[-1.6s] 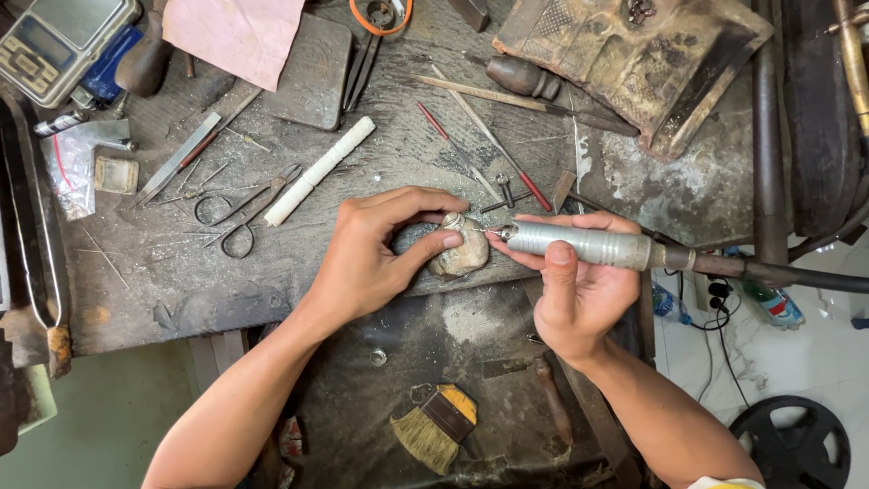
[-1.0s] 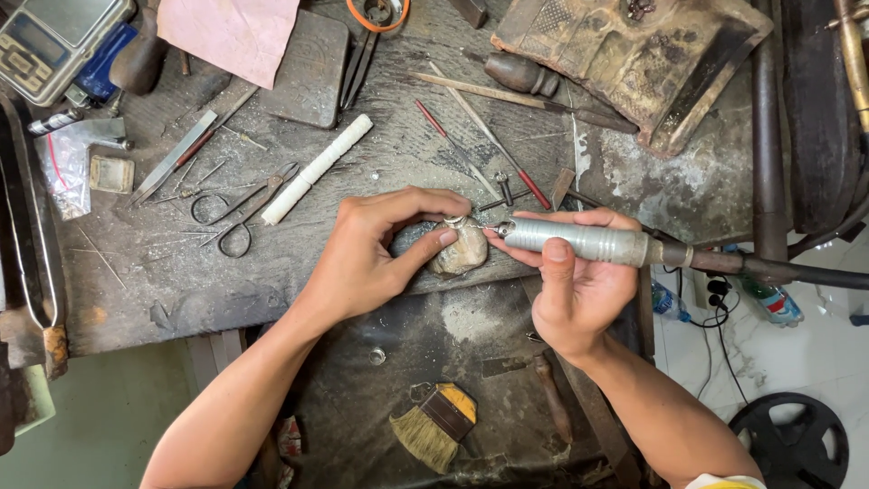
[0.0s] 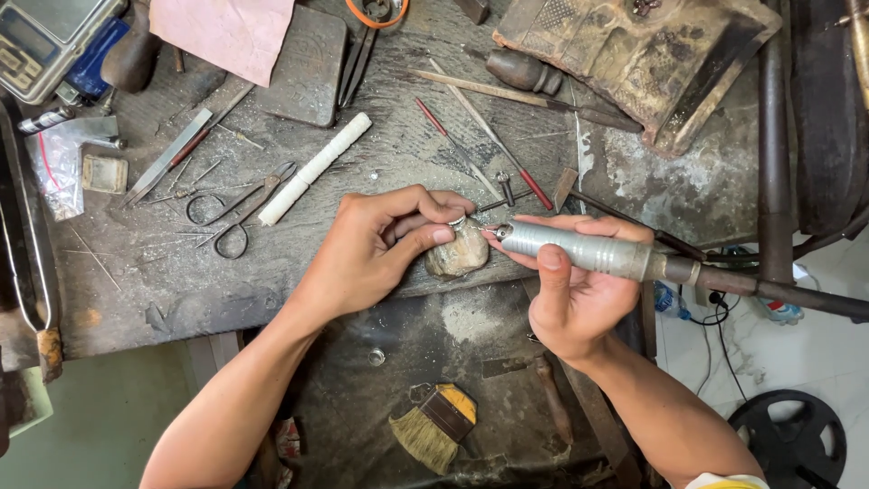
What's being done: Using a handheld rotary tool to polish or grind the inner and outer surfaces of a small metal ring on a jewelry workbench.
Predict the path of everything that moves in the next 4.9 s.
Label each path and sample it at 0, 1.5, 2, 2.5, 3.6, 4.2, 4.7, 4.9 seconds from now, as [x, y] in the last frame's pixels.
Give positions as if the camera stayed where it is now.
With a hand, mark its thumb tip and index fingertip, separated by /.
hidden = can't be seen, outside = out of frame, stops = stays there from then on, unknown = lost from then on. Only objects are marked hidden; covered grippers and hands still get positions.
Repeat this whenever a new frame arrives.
left hand: [451, 232]/[449, 234] [449, 225]/[432, 235] [449, 225]/[431, 235] [450, 226]/[429, 235] [450, 226]/[437, 234] [450, 225]/[437, 233] [448, 224]/[447, 227] [448, 222]/[446, 227]
right hand: [546, 247]/[583, 227] [542, 249]/[578, 230] [541, 250]/[581, 234] [540, 250]/[578, 234] [521, 246]/[544, 223] [517, 244]/[536, 221] [532, 246]/[554, 224] [532, 241]/[549, 220]

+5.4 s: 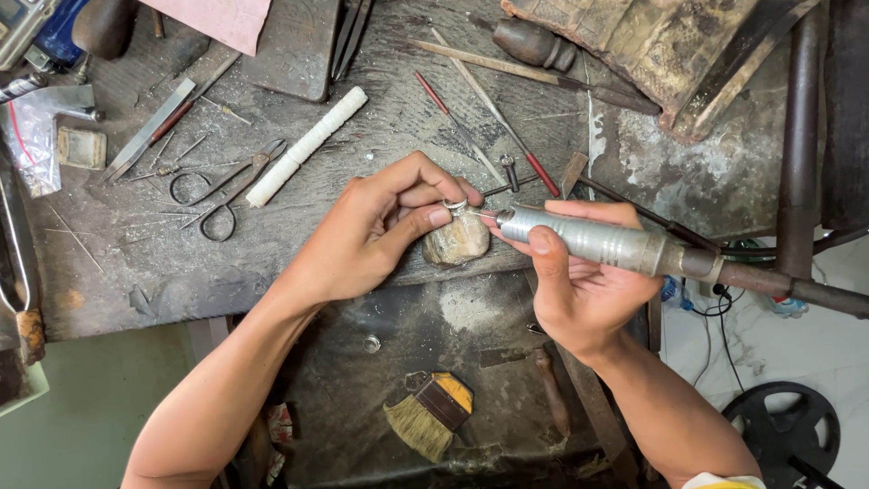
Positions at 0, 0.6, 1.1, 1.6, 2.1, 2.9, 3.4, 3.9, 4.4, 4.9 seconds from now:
left hand: [449, 210]/[460, 205] [447, 214]/[439, 222] [451, 214]/[441, 219] [451, 212]/[439, 219] [447, 207]/[447, 211] [448, 212]/[437, 221] stops
right hand: [534, 236]/[553, 212] [531, 237]/[546, 208] [530, 236]/[545, 206] [523, 235]/[541, 209] [533, 241]/[550, 214] [528, 242]/[550, 214] [521, 246]/[548, 215] [515, 241]/[539, 211] [539, 243]/[559, 213] [527, 243]/[549, 214]

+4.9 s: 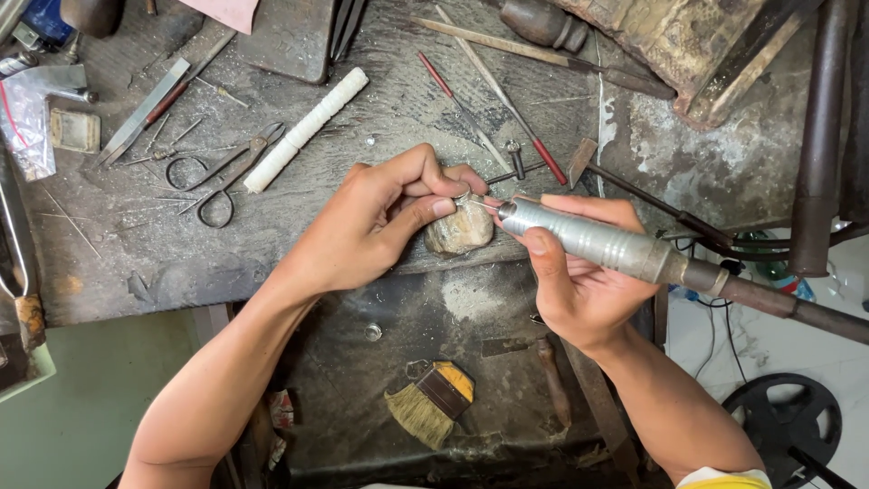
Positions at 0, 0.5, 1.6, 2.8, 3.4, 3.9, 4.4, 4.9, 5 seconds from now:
silver rotary tool handpiece: [587, 240] [578, 240] [590, 241] [581, 243] [607, 250] [617, 240] [625, 218] [633, 217] [636, 214]
small silver ring: [462, 200] [457, 203] [460, 201] [461, 203] [458, 191] [457, 185] stops
left hand: [454, 199]/[439, 208] [448, 204]/[436, 212] [448, 202]/[443, 209] [450, 202]/[438, 209] [452, 192]/[466, 178] [454, 188]/[473, 171] [449, 179]/[458, 173] [444, 168]/[460, 170] [442, 167]/[460, 171]
right hand: [533, 232]/[556, 202] [514, 231]/[546, 199] [524, 233]/[552, 205] [508, 231]/[540, 203] [539, 240]/[567, 210] [553, 231]/[573, 204] [582, 213]/[587, 189] [594, 214]/[591, 185] [598, 212]/[591, 184]

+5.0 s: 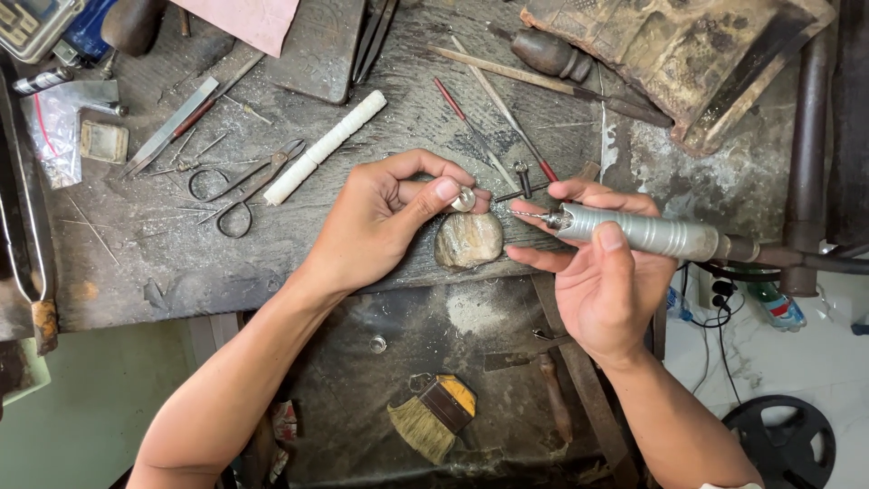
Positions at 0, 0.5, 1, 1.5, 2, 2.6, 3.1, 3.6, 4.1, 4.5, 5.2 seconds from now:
silver rotary tool handpiece: [637, 232] [636, 232] [636, 230] [636, 228] [632, 229] [624, 227] stops
small silver ring: [463, 200] [465, 207] [463, 197] [465, 196] [467, 197] [457, 204] [458, 206] [458, 206] [457, 205] [459, 193] [440, 186]
left hand: [457, 184]/[471, 188] [463, 200]/[482, 190] [464, 213]/[469, 161] [462, 214]/[455, 150] [458, 199]/[468, 188] [450, 184]/[479, 192] [449, 184]/[479, 192] [450, 185]/[479, 193] [450, 185]/[478, 191] [445, 198]/[456, 184] [387, 158]/[387, 136]
right hand: [601, 229]/[595, 203] [599, 229]/[594, 203] [600, 226]/[587, 203] [600, 225]/[587, 201] [597, 226]/[585, 202] [588, 228]/[575, 205] stops

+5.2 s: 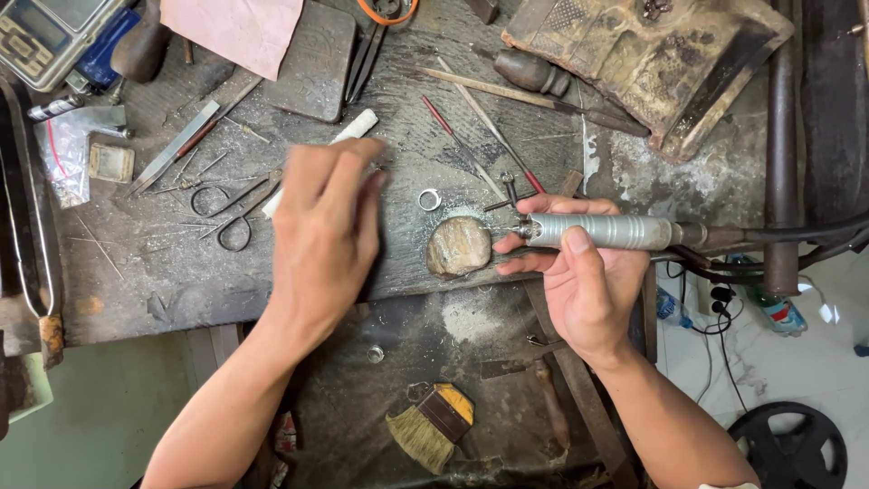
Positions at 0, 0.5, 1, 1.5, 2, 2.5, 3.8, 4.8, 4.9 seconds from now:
silver rotary tool handpiece: [602, 232] [591, 235] [584, 240] [584, 241] [603, 231] [603, 228] [590, 230] [578, 245] [577, 246]
small silver ring: [429, 200] [429, 200] [429, 200] [429, 200] [429, 200] [447, 204] [455, 221] stops
white wax stick: [323, 160] [404, 171] [448, 235] [452, 236] [337, 139] [321, 171] stops
left hand: [377, 172]/[377, 152] [398, 197]/[398, 160] [447, 240]/[455, 210] [451, 241]/[460, 213] [363, 166]/[359, 150] [446, 214]/[451, 178] [464, 235]/[442, 231] [454, 233]/[449, 235] [451, 231]/[450, 235]
right hand: [566, 236]/[555, 214] [555, 241]/[547, 217] [544, 246]/[543, 222] [544, 248]/[545, 222] [563, 234]/[572, 208] [565, 230]/[584, 208] [561, 232]/[577, 208] [535, 246]/[555, 221] [534, 245]/[554, 221]

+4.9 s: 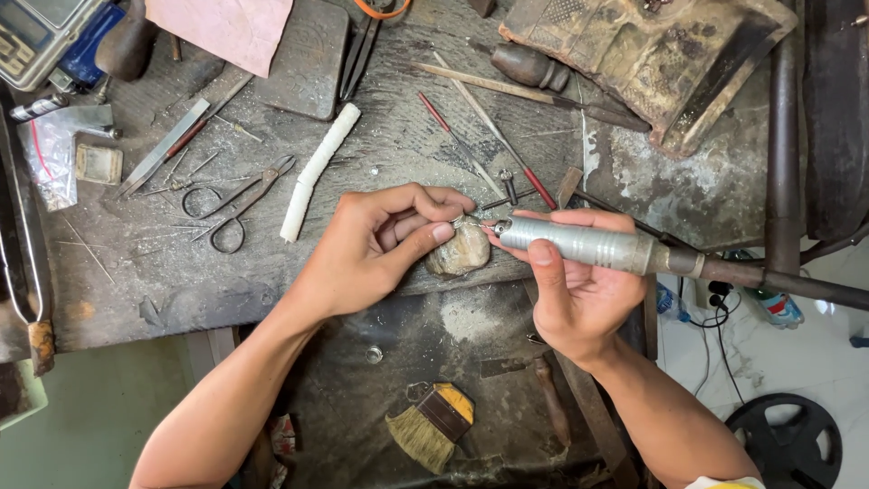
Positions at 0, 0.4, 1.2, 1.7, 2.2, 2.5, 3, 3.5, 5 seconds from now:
right hand: [534, 244]/[555, 219] [530, 247]/[555, 221] [524, 250]/[553, 224] [524, 245]/[553, 222] [525, 247]/[555, 222] [525, 245]/[554, 221] [516, 243]/[546, 219] [514, 241]/[543, 215] [510, 238]/[536, 215]

